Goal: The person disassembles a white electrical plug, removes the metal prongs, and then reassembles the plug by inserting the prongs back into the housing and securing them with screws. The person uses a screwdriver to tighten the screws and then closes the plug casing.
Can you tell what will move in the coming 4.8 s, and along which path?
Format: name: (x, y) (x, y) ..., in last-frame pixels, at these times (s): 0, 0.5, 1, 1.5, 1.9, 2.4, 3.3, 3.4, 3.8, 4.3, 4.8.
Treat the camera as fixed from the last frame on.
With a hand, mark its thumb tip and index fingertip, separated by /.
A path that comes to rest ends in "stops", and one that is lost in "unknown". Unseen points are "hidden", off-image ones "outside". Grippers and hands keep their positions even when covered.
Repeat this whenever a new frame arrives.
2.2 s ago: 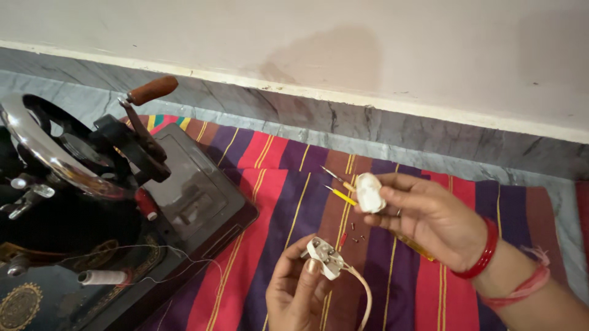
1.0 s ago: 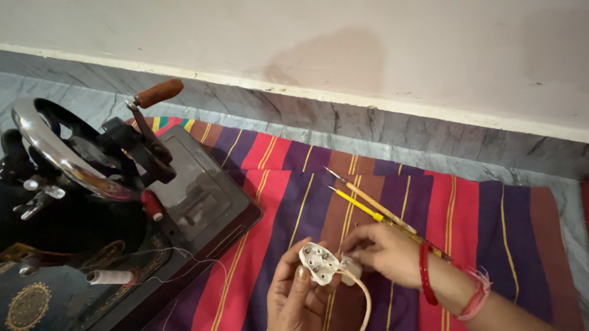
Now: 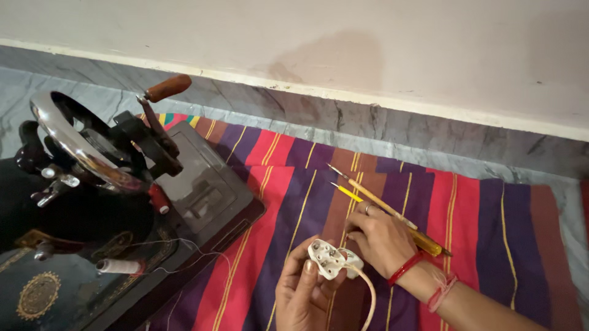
white plug base with cord: (327, 258) (333, 259) (339, 263) (347, 262) (352, 264) (353, 265) (336, 264) (323, 264) (315, 276) (327, 277) (326, 273)
small red cord clamp: (344, 238) (339, 242) (339, 257) (344, 257) (349, 258) (343, 257) (333, 255) (321, 255) (314, 268) (326, 269) (324, 267)
left hand: (310, 263)/(314, 241) (313, 262)/(317, 240) (323, 264)/(326, 239) (332, 263)/(334, 241) (343, 266)/(342, 242) (348, 260)/(343, 245) (326, 258)/(327, 243) (312, 257)/(314, 245) (308, 268)/(308, 259) (320, 269)/(321, 259) (318, 268)/(318, 258)
right hand: (353, 235)/(351, 228) (350, 238)/(342, 238) (347, 251)/(339, 254) (349, 250)/(348, 241) (355, 250)/(348, 228) (347, 250)/(343, 223) (354, 230)/(352, 227) (366, 218)/(365, 216) (378, 213)/(380, 209) (352, 264)/(352, 245) (352, 257)/(353, 253)

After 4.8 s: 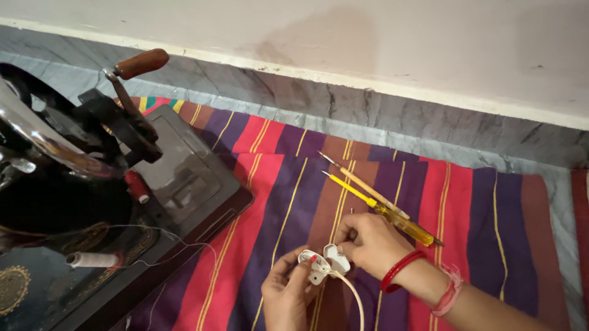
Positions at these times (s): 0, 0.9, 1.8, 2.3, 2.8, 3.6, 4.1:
white plug base with cord: (315, 266) (328, 263) (332, 262) (331, 259) (332, 261) (324, 244) (306, 239)
small red cord clamp: (312, 259) (325, 254) (327, 250) (325, 247) (327, 250) (347, 208) (332, 244)
left hand: (307, 260)/(306, 250) (317, 255)/(319, 241) (323, 253)/(323, 233) (319, 250)/(320, 230) (319, 251)/(321, 232) (309, 248)/(309, 223) (297, 250)/(286, 219)
right hand: (341, 249)/(343, 245) (325, 246)/(322, 241) (329, 245)/(318, 237) (332, 246)/(328, 240) (330, 253)/(328, 245) (355, 214)/(355, 209) (338, 252)/(339, 249)

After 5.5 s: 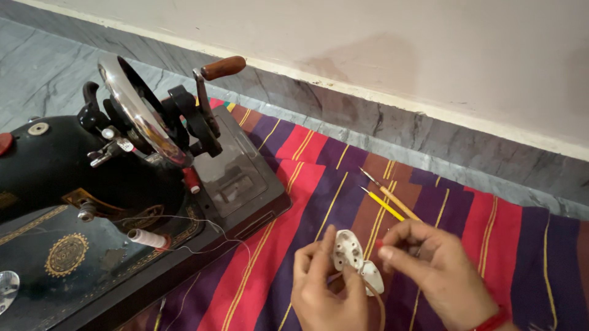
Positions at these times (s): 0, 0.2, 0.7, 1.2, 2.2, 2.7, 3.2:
white plug base with cord: (347, 251) (362, 252) (374, 254) (377, 259) (392, 237) (391, 235) (386, 237)
small red cord clamp: (379, 244) (384, 237) hidden hidden (393, 236) (393, 234) (389, 237)
left hand: (347, 267)/(330, 226) (355, 264)/(347, 232) (368, 262)/(360, 241) (372, 266)/(359, 240) (383, 233)/(377, 226) (378, 245)/(377, 249) (377, 241)/(370, 251)
right hand: (384, 253)/(379, 244) (389, 249)/(377, 227) (386, 255)/(378, 244) (385, 257)/(384, 253) (403, 233)/(397, 229) (404, 231)/(398, 226) (400, 234)/(393, 228)

